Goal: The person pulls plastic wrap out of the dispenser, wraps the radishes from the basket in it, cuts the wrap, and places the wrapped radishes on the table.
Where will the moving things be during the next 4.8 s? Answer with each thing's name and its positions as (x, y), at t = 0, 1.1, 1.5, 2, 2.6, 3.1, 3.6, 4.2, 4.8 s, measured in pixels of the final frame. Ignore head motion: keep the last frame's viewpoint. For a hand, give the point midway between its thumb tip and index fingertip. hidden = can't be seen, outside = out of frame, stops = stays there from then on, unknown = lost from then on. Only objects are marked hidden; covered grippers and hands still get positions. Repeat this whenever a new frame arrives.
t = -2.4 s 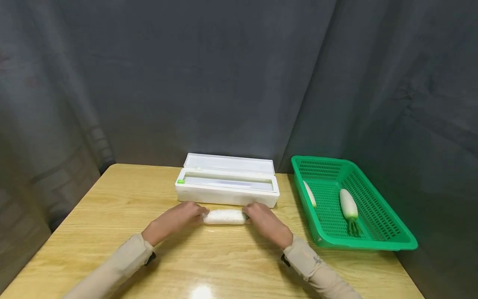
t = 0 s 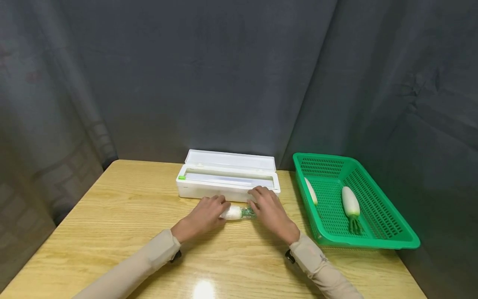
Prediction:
white radish with green top, in plastic wrap: (232, 213) (213, 205) (204, 196) (194, 178) (172, 165) (162, 163) (160, 173) (165, 180) (163, 181)
left hand: (227, 217) (210, 208) (203, 199) (185, 184) (161, 172) (155, 171) (157, 180) (164, 187) (162, 186)
right hand: (250, 199) (266, 186) stops

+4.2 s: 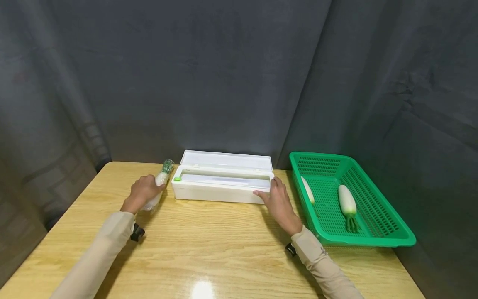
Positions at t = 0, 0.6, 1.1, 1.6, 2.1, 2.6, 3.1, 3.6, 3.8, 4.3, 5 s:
left hand: (159, 188) (158, 188) (162, 170) (187, 172) (205, 180) (209, 182) (206, 184) (205, 181) stops

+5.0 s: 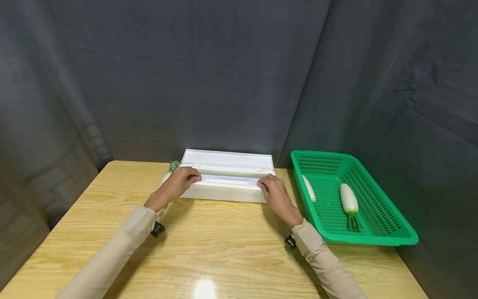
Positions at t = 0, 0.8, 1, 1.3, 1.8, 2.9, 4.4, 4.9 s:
left hand: (202, 180) (199, 175) (198, 177) (198, 175) (196, 174) (194, 168) (192, 172) (190, 168)
right hand: (260, 186) (263, 184) (264, 185) (265, 184) (267, 184) (271, 182) (276, 180) (278, 179)

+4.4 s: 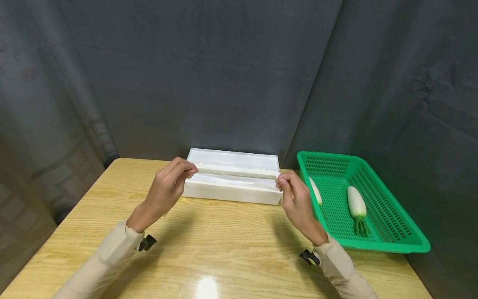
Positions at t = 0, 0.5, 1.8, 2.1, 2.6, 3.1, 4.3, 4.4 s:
sheet of clear plastic wrap: (236, 176) (237, 175) (237, 174) (238, 174) (238, 175) (237, 176) (230, 224) (230, 224)
left hand: (196, 173) (194, 168) (192, 165) (191, 165) (190, 165) (189, 168) (194, 258) (193, 259)
right hand: (281, 182) (283, 181) (290, 179) (292, 179) (295, 180) (294, 182) (266, 268) (265, 269)

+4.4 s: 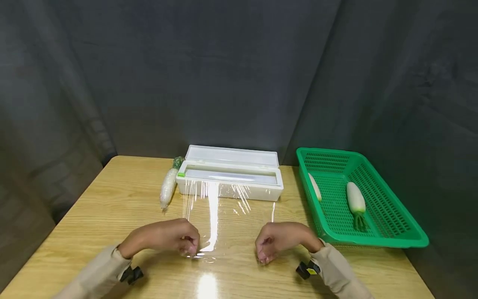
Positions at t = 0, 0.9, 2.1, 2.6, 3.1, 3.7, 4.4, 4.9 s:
left hand: (193, 257) (193, 266) (192, 270) (193, 249) (193, 211) (190, 191) (188, 183) (187, 179)
right hand: (265, 266) (267, 277) (267, 276) (262, 272) (256, 250) (256, 232) (265, 218) (272, 211)

